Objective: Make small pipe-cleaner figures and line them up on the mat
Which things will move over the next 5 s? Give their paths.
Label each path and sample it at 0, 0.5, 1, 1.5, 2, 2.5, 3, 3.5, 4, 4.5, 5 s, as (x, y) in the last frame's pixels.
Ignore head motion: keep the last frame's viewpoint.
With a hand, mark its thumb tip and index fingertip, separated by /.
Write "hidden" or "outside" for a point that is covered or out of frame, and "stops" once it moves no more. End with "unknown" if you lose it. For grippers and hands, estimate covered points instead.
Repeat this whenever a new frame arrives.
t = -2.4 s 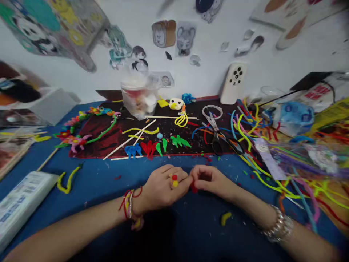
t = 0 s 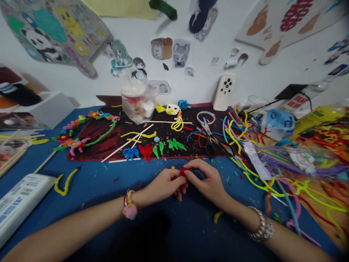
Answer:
small red pipe-cleaner figure: (183, 172) (184, 176) (185, 178) (185, 172) (181, 170) (175, 165) (165, 153) (163, 156) (164, 159) (167, 163) (167, 163)
black-handled scissors: (210, 137) (210, 137) (210, 137) (210, 137) (212, 138) (224, 125) (193, 162) (189, 169) (185, 176) stops
left hand: (188, 178)/(186, 189) (186, 179)/(185, 189) (187, 182)/(185, 189) (187, 172)/(191, 179) (185, 171)/(184, 168) (177, 165)/(175, 163) (164, 155)/(166, 147) (171, 155)/(171, 151) (174, 159)/(173, 154) (177, 164)/(178, 161) (177, 164)/(179, 162)
right hand: (188, 172)/(185, 169) (188, 176)/(183, 176) (189, 178)/(188, 181) (209, 149)/(211, 142) (216, 151)/(228, 151) (212, 159)/(208, 149) (191, 188)/(188, 186) (186, 195)/(186, 187) (182, 203)/(181, 186) (182, 198)/(182, 188) (181, 196)/(183, 189)

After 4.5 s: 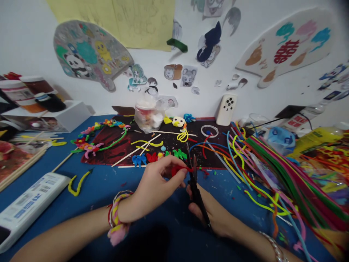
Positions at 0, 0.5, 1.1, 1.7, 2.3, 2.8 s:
small red pipe-cleaner figure: (177, 170) (177, 170) (171, 160) (152, 152) (154, 160) (154, 160)
black-handled scissors: (194, 183) (193, 183) (204, 170) (214, 163) (201, 172) (181, 195)
left hand: (186, 171)/(186, 169) (186, 172)/(187, 170) (178, 161)/(183, 159) (153, 153)/(155, 153) (152, 151)/(159, 142) (157, 148)/(162, 148)
right hand: (188, 205)/(187, 196) (187, 202)/(188, 197) (211, 198)/(187, 199) (227, 188)/(204, 198) (194, 189)/(196, 190) (201, 197)/(193, 190)

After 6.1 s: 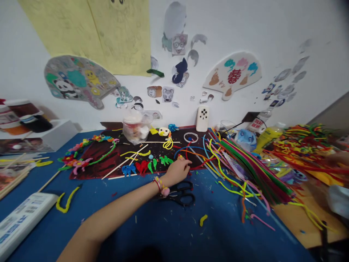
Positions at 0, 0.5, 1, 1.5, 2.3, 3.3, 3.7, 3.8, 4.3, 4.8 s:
red pipe cleaner: (195, 167) (184, 162) (166, 157) (168, 166) (187, 223) (188, 219) (186, 216) (183, 206) (170, 183) (170, 175)
left hand: (191, 167)/(194, 164) (179, 157)/(185, 156) (142, 141)/(144, 140) (142, 140)/(142, 144) (177, 180)/(180, 180) (179, 180)/(181, 180) (178, 175)/(178, 178) (173, 168)/(173, 172) (163, 158)/(163, 160) (160, 155)/(160, 157)

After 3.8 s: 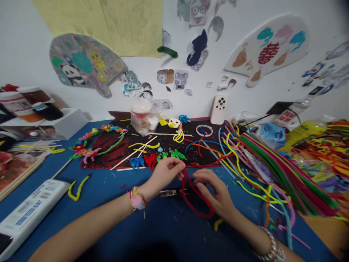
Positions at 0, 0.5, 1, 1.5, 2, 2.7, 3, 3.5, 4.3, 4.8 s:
black-handled scissors: (177, 193) (177, 193) (177, 193) (177, 193) (177, 193) (177, 193) (177, 193) (177, 193) (178, 194) (184, 184)
red pipe cleaner: (197, 210) (182, 181) (182, 172) (182, 168) (181, 169) (180, 172) (178, 170) (181, 175) (184, 178) (161, 139)
left hand: (186, 165)/(185, 168) (174, 152)/(174, 154) (172, 149)/(171, 151) (169, 148)/(169, 151) (170, 148)/(169, 152) (163, 151)/(163, 153) (162, 151)/(163, 153) (162, 145)/(162, 148) (183, 181)/(182, 183) (162, 144)/(163, 146)
right hand: (200, 186)/(193, 181) (197, 192)/(196, 185) (196, 185)/(193, 183) (198, 189)/(195, 189) (197, 191)/(192, 190) (197, 192)/(191, 191) (199, 196)/(189, 192) (203, 186)/(198, 190) (195, 197)/(191, 189) (202, 192)/(195, 185)

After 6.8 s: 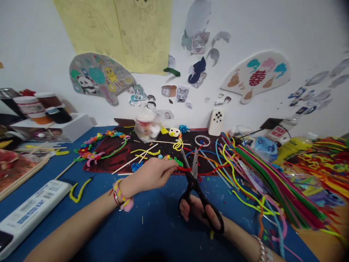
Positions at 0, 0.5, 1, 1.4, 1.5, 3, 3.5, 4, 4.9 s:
black-handled scissors: (193, 182) (201, 178) (199, 166) (196, 163) stops
red pipe cleaner: (184, 170) (176, 160) (186, 171) (191, 184) (192, 187) (208, 185) (196, 179) (193, 181) (194, 175)
red pipe-cleaner piece: hidden hidden (164, 198) (172, 210) (170, 210) (176, 198) stops
left hand: (174, 169)/(175, 175) (169, 163)/(170, 169) (185, 177)/(185, 183) (191, 190)/(190, 196) (192, 190)/(191, 197) (190, 200)/(199, 199) (188, 184)/(191, 182) (189, 187)/(192, 182) (183, 177)/(185, 172)
right hand: (210, 207)/(189, 213) (208, 205)/(199, 213) (204, 175)/(204, 173) (194, 188)/(192, 184) (194, 186)/(194, 188) (223, 168)/(219, 174) (211, 175)/(204, 172) (206, 181)/(199, 181) (215, 173)/(210, 173)

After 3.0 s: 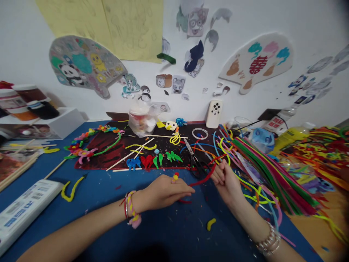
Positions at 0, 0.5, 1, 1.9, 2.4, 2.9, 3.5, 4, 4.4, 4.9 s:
red pipe cleaner: (205, 179) (193, 174) (190, 176) (191, 169) (187, 188) (188, 195) (187, 195) (185, 182) (186, 177) (187, 176)
left hand: (187, 195)/(196, 194) (185, 179)/(187, 177) (186, 182)/(189, 176) (179, 172)/(181, 166) (183, 171)/(182, 171) (188, 182)/(188, 182) (189, 182)/(189, 181) (183, 170)/(180, 171) (179, 168)/(178, 170) (180, 167)/(179, 170)
right hand: (220, 161)/(217, 167) (208, 169)/(202, 166) (203, 175)/(196, 175) (213, 167)/(207, 167) (194, 181)/(192, 176) (191, 185)/(195, 186) (190, 188)/(193, 190) (189, 192)/(187, 189) (194, 190)/(189, 185) (194, 187)/(190, 185)

